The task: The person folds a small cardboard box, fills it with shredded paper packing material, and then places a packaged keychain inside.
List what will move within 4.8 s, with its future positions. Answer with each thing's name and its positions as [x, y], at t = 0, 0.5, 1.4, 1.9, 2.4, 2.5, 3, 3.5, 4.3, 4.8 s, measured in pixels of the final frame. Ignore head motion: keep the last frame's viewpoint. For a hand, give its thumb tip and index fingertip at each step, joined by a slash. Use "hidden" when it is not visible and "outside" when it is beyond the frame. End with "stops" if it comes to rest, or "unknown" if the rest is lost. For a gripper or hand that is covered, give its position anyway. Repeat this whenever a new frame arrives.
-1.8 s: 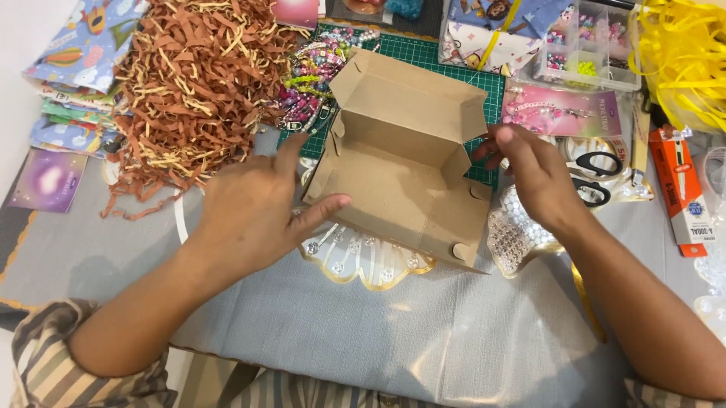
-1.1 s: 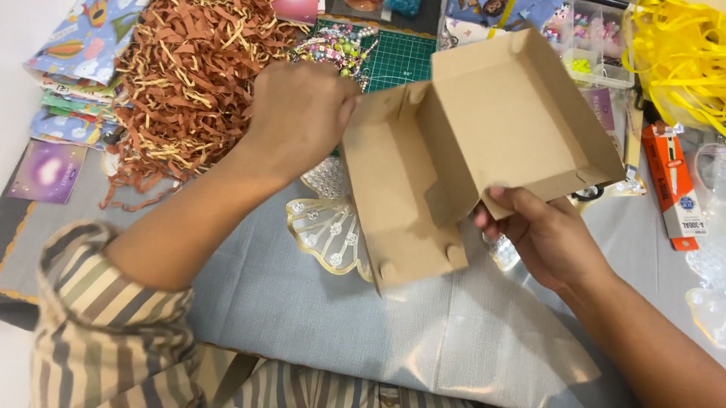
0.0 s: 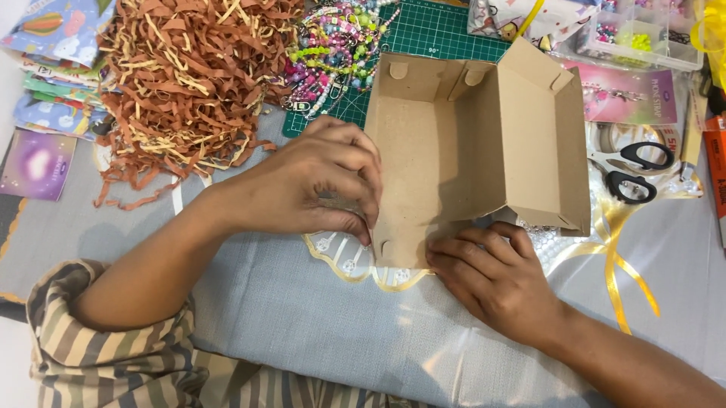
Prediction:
small brown cardboard box: [474, 154] [478, 154] [479, 150] [469, 133] [467, 128] [466, 128] [470, 118] [473, 114] [471, 136] [468, 140]
left hand: [370, 239]/[372, 229] [380, 203]/[358, 192] [401, 181]/[398, 174] [401, 178]/[398, 176] [401, 182]/[407, 159] [399, 180]/[407, 160] [383, 180]/[405, 165] [381, 172]/[413, 159] [417, 235]/[440, 234] [424, 254]/[438, 224]
right hand: [437, 267]/[430, 257] [429, 267]/[430, 255] [483, 209]/[488, 217] [498, 155]/[483, 174] [481, 193]/[479, 194] [466, 205]/[479, 216] [431, 234]/[422, 215] [488, 183]/[484, 194] [438, 230]/[463, 239] [450, 244]/[448, 237]

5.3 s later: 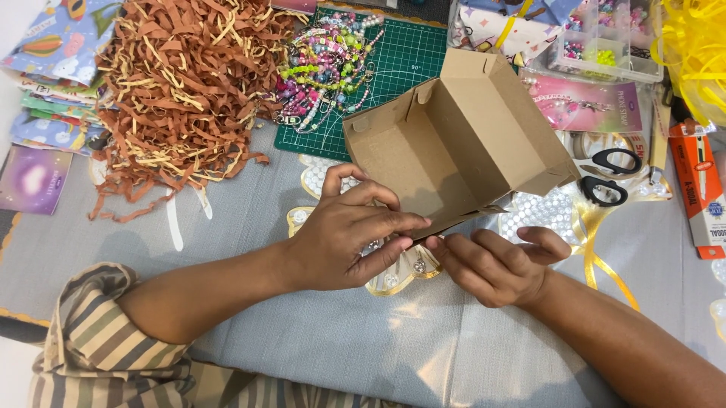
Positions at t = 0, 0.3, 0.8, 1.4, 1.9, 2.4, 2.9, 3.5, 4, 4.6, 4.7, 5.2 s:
small brown cardboard box: [454, 147] [455, 144] [455, 143] [453, 143] [453, 144] [452, 142] [454, 141] [452, 137] [434, 129] [432, 127] [433, 126] [423, 136]
left hand: [410, 237]/[423, 223] [412, 234]/[411, 230] [412, 231]/[406, 233] [406, 231]/[407, 235] [406, 229]/[404, 234] [410, 234]/[407, 235] [411, 238]/[423, 232] [425, 256]/[416, 226] [366, 200]/[356, 213] [460, 178]/[448, 178] [451, 183]/[447, 182] [423, 205]/[427, 204]
right hand: [439, 247]/[432, 240] [451, 254]/[439, 248] [443, 253]/[438, 250] [438, 253]/[431, 254] [438, 255]/[427, 252] [444, 257]/[427, 250] [424, 239]/[431, 244] [429, 226]/[445, 231] [470, 198]/[480, 205] [435, 204]/[454, 192] [444, 199]/[452, 195] [440, 209]/[438, 218]

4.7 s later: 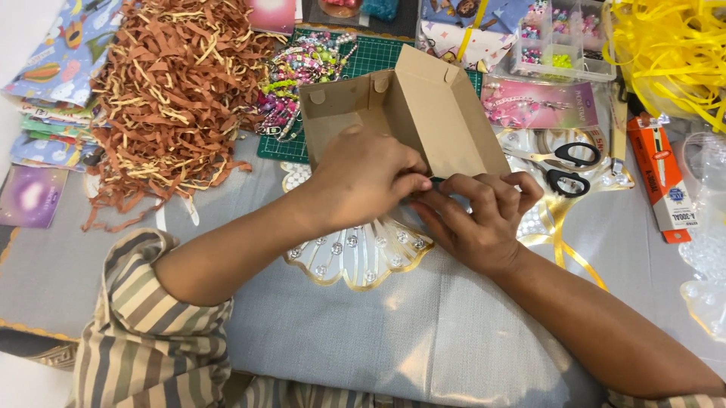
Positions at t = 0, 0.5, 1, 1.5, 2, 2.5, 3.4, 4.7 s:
small brown cardboard box: [404, 131] [395, 141] [393, 140] [397, 146] [383, 161] [375, 164] stops
left hand: [424, 183]/[421, 183] [397, 204]/[401, 203] [395, 197]/[400, 199] [397, 205]/[399, 203] [391, 213]/[396, 219] [391, 214]/[392, 213] [389, 211]/[392, 214] [385, 219]/[385, 224]
right hand: [419, 198]/[425, 194] [416, 208]/[414, 217] [416, 215]/[422, 228] [423, 218]/[412, 228] [414, 227]/[413, 245] [415, 228]/[402, 224] [412, 232]/[401, 229] [403, 228]/[406, 240]

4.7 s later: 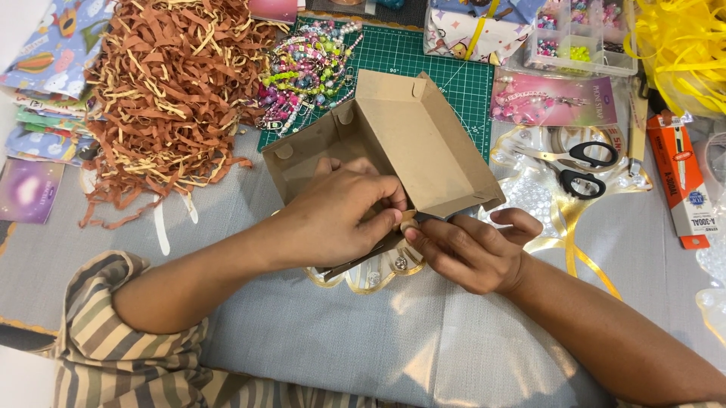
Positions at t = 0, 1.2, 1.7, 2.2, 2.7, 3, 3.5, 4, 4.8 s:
small brown cardboard box: [381, 163] [379, 159] [381, 148] [386, 163] [421, 168] [410, 154] [425, 138] [420, 147] [408, 180]
left hand: [395, 219]/[394, 224] [402, 226]/[393, 232] [430, 214]/[430, 212] [304, 67]/[310, 72] [360, 102]/[373, 119] [338, 96]/[348, 114] [366, 59]/[372, 61] [363, 119]/[368, 140] [339, 85]/[343, 124]
right hand: [414, 229]/[416, 242] [423, 224]/[418, 215] [471, 185]/[459, 197] [481, 152]/[460, 150] [535, 158]/[478, 142] [517, 148]/[465, 131] [481, 111]/[488, 125] [485, 129]/[477, 160] [464, 159]/[465, 190]

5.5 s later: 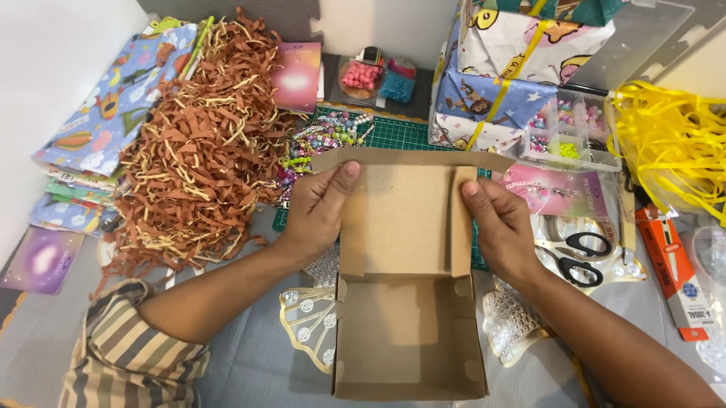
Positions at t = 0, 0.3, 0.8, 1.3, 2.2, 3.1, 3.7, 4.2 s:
small brown cardboard box: [408, 274] [413, 284] [414, 216] [402, 228] [413, 242] [405, 238] [401, 235] [382, 220]
left hand: [342, 171]/[356, 203] [353, 177]/[369, 207] [352, 174]/[348, 200] [347, 160]/[356, 176] [342, 170]/[332, 120] [378, 151]/[385, 141] [390, 145]/[398, 161] [382, 145]/[404, 155]
right hand: [473, 182]/[464, 216] [490, 175]/[481, 208] [467, 189]/[468, 214] [462, 208]/[455, 213] [507, 185]/[562, 119] [442, 151]/[463, 120] [451, 152]/[452, 151] [465, 159]/[460, 148]

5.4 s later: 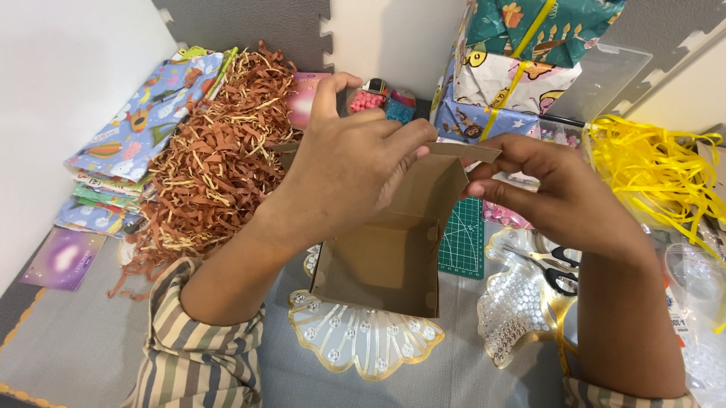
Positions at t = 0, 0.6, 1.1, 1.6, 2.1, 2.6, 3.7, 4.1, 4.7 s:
small brown cardboard box: [383, 229] [387, 235] [397, 223] [413, 209] [396, 201] [403, 210] [417, 199] [414, 199] [409, 175]
left hand: [420, 137]/[419, 140] [422, 150]/[423, 153] [353, 116]/[374, 117] [356, 151]/[370, 157] [375, 110]/[319, 126] [380, 102]/[383, 106] [364, 137]/[396, 95] [373, 155]/[348, 166] [357, 178]/[360, 168]
right hand: [474, 191]/[461, 169] [490, 173]/[469, 172] [482, 144]/[482, 146] [515, 116]/[520, 121] [491, 124]/[497, 106] [497, 128]/[504, 112] [476, 153]/[484, 158] [471, 144]/[474, 140] [443, 171]/[452, 177]

